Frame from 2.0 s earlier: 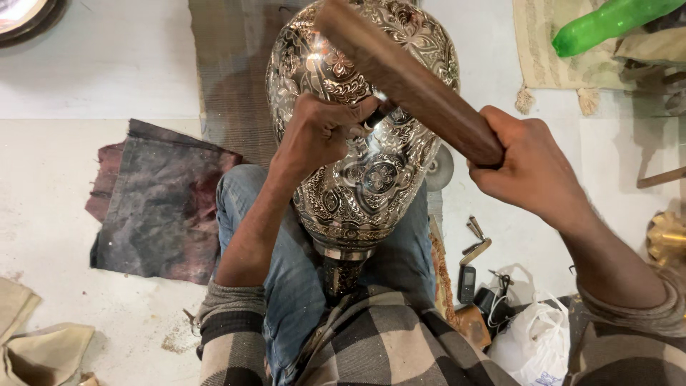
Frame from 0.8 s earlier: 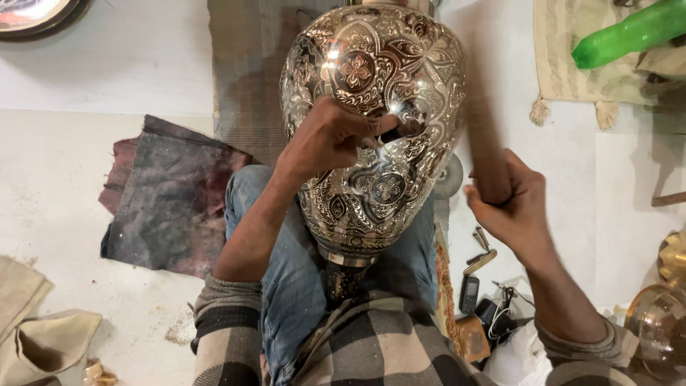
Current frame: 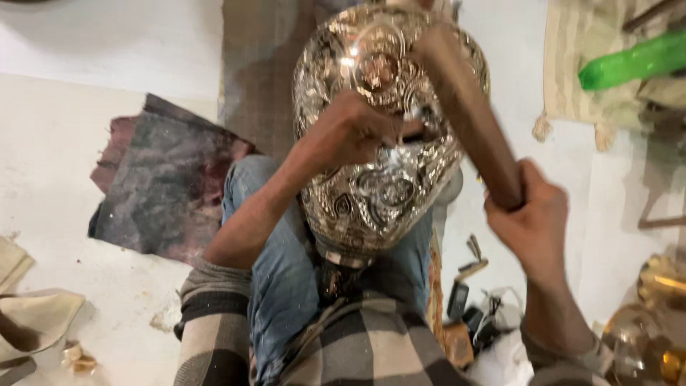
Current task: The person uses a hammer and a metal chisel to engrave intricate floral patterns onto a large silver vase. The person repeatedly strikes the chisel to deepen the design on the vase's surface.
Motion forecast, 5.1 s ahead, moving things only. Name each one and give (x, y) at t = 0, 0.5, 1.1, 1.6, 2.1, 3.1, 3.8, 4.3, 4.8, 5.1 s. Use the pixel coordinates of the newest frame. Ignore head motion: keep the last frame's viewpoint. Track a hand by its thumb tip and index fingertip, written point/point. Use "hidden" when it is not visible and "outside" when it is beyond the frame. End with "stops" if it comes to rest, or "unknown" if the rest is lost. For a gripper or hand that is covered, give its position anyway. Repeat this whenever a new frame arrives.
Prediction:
wooden mallet stick: (472, 116) (604, 93) (493, 174) (480, 192) (564, 177) (488, 178) (477, 192) (501, 216) (559, 278) (467, 193)
small metal chisel: (414, 135) (413, 124) (419, 110) (421, 159) (426, 166) (424, 176) (424, 183) (422, 186) (422, 185) (419, 181)
left hand: (372, 130)/(412, 123) (373, 130)/(392, 128) (391, 115)/(409, 116) (394, 147)/(426, 153) (403, 153)/(427, 158) (392, 151)/(431, 167) (394, 152)/(427, 174) (404, 157)/(427, 181) (391, 155)/(416, 173) (380, 154)/(430, 178)
right hand: (484, 194)/(499, 189) (500, 154)/(518, 148) (428, 231)/(444, 217) (422, 239)/(435, 233) (466, 217)/(479, 218) (448, 232)/(460, 228) (445, 235)/(455, 235) (438, 234)/(450, 240) (452, 235)/(475, 238) (429, 231)/(439, 223)

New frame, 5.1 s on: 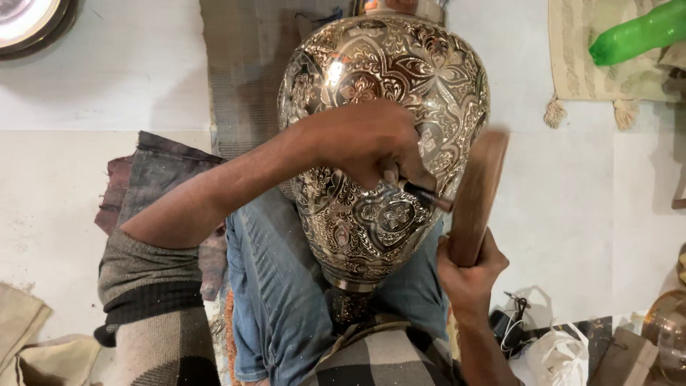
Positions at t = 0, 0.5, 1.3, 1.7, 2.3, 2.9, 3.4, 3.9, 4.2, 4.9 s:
wooden mallet stick: (478, 197) (502, 175) (355, 45) (306, 98) (279, 76) (334, 118) (318, 82) (337, 87) (357, 51) (365, 84)
small metal chisel: (423, 194) (307, 141) (345, 139) (348, 140) (351, 141) (360, 147) (359, 139) (360, 137) (367, 127) (373, 128)
left hand: (380, 168)/(435, 190) (330, 153)/(317, 131) (351, 150)/(337, 126) (352, 150)/(339, 127) (358, 148)/(343, 128) (358, 149)/(350, 130) (359, 153)/(350, 125) (353, 147)/(348, 122) (355, 138)/(358, 111) (363, 151)/(368, 117)
right hand: (442, 240)/(451, 230) (431, 258)/(443, 227) (437, 137)/(427, 97) (426, 145)/(415, 93) (438, 134)/(425, 89) (442, 136)/(426, 86) (482, 142)/(475, 100) (490, 148)/(486, 104) (499, 130)/(490, 89) (491, 118)/(485, 83)

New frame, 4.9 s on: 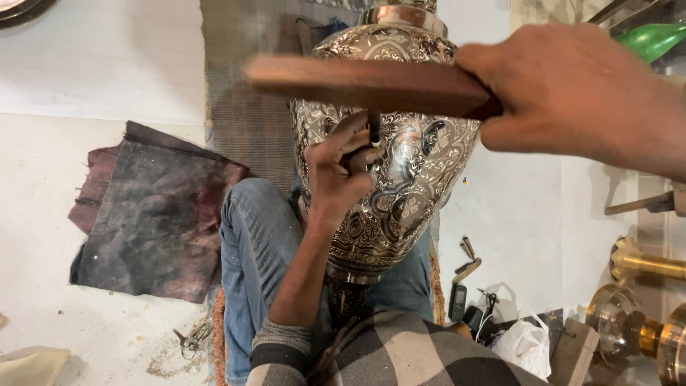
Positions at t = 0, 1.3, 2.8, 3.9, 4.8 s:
wooden mallet stick: (375, 86) (367, 91) (399, 56) (397, 86) (447, 52)
small metal chisel: (374, 130) (362, 129) (376, 126) (381, 129) (385, 121)
left hand: (362, 151)/(371, 118) (363, 146)/(357, 106) (367, 141)/(373, 115) (357, 147)/(377, 133) (371, 136)/(386, 117)
right hand: (488, 122)/(483, 92) (487, 128)/(471, 99) (490, 143)/(486, 110) (513, 140)/(517, 115) (522, 139)/(524, 107)

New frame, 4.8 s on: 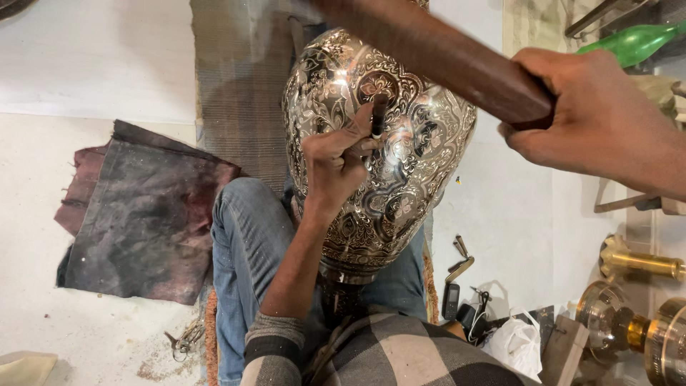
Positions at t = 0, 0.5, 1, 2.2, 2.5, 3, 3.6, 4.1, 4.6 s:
wooden mallet stick: (439, 51) (413, 41) (404, 40) (416, 53) (393, 83) (390, 74) (408, 75) (412, 86) (428, 80)
small metal chisel: (377, 120) (377, 118) (380, 118) (378, 119) (379, 124) (380, 123) (386, 122) (389, 126) (391, 125)
left hand: (364, 135)/(379, 116) (361, 148)/(372, 114) (360, 154)/(373, 113) (360, 139)/(370, 107) (361, 140)/(376, 109) (359, 143)/(377, 109) (363, 148)/(379, 114) (364, 144)/(383, 119) (362, 142)/(384, 113)
right hand: (514, 139)/(516, 107) (495, 122)/(501, 98) (489, 132)/(494, 110) (497, 148)/(501, 123) (499, 146)/(503, 124) (503, 153)/(507, 127) (509, 155)/(516, 128) (512, 154)/(519, 127) (527, 150)/(528, 120)

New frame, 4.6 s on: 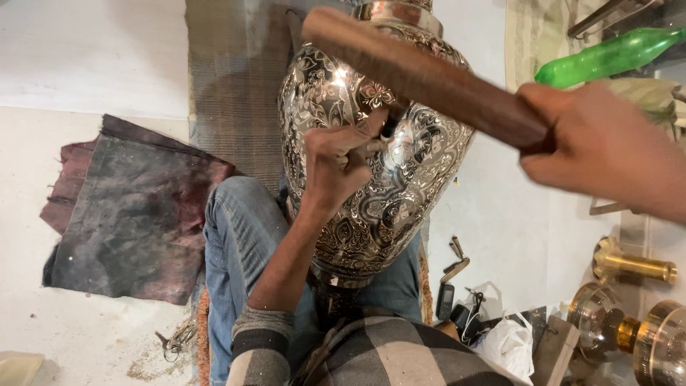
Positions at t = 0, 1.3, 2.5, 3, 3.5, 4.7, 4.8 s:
wooden mallet stick: (429, 80) (407, 75) (405, 78) (491, 182) (455, 134) (486, 69) (418, 87)
small metal chisel: (390, 125) (380, 116) (375, 117) (370, 110) (375, 124) (388, 128) (387, 130)
left hand: (359, 142)/(383, 114) (363, 140)/(376, 109) (362, 135)/(375, 112) (366, 141)/(375, 119) (356, 127)/(382, 112) (365, 129)/(389, 120) (367, 129)/(385, 125)
right hand: (528, 155)/(529, 125) (524, 143)/(522, 110) (533, 134)/(538, 101) (432, 243)/(441, 237) (442, 216)/(455, 201) (471, 151)/(484, 138) (488, 159)/(492, 142)

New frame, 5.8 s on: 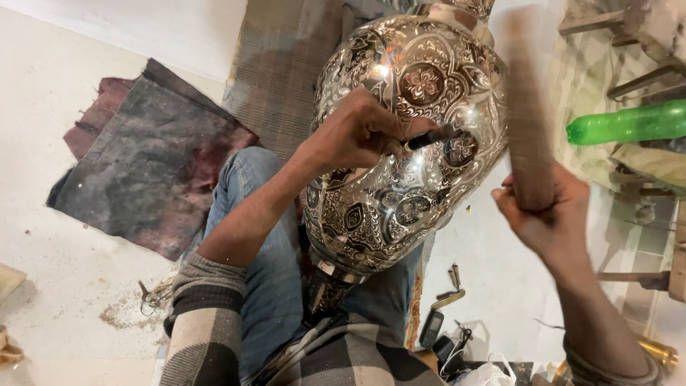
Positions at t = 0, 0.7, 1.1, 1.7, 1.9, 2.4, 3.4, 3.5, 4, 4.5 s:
wooden mallet stick: (530, 109) (513, 110) (579, 85) (476, 105) (527, 100) (556, 97) (477, 112) (584, 98) (512, 126) (490, 154)
small metal chisel: (427, 138) (429, 142) (429, 133) (428, 131) (437, 131) (435, 137) (430, 144) (436, 143) (437, 149) (431, 151)
left hand: (400, 144)/(406, 140) (397, 142)/(416, 142) (396, 136)/(425, 127) (401, 127)/(427, 125) (401, 130)/(435, 120) (392, 138)/(388, 139) (392, 143)/(412, 142) (393, 141)/(404, 142) (391, 140)/(407, 144) (395, 140)/(435, 142)
right hand: (502, 186)/(517, 178) (505, 184)/(519, 172) (503, 174)/(520, 165) (492, 191)/(506, 181) (476, 198)/(490, 183) (503, 176)/(517, 169) (511, 185)/(522, 176) (498, 183)/(513, 177) (500, 197)/(512, 194) (506, 215)/(518, 208)

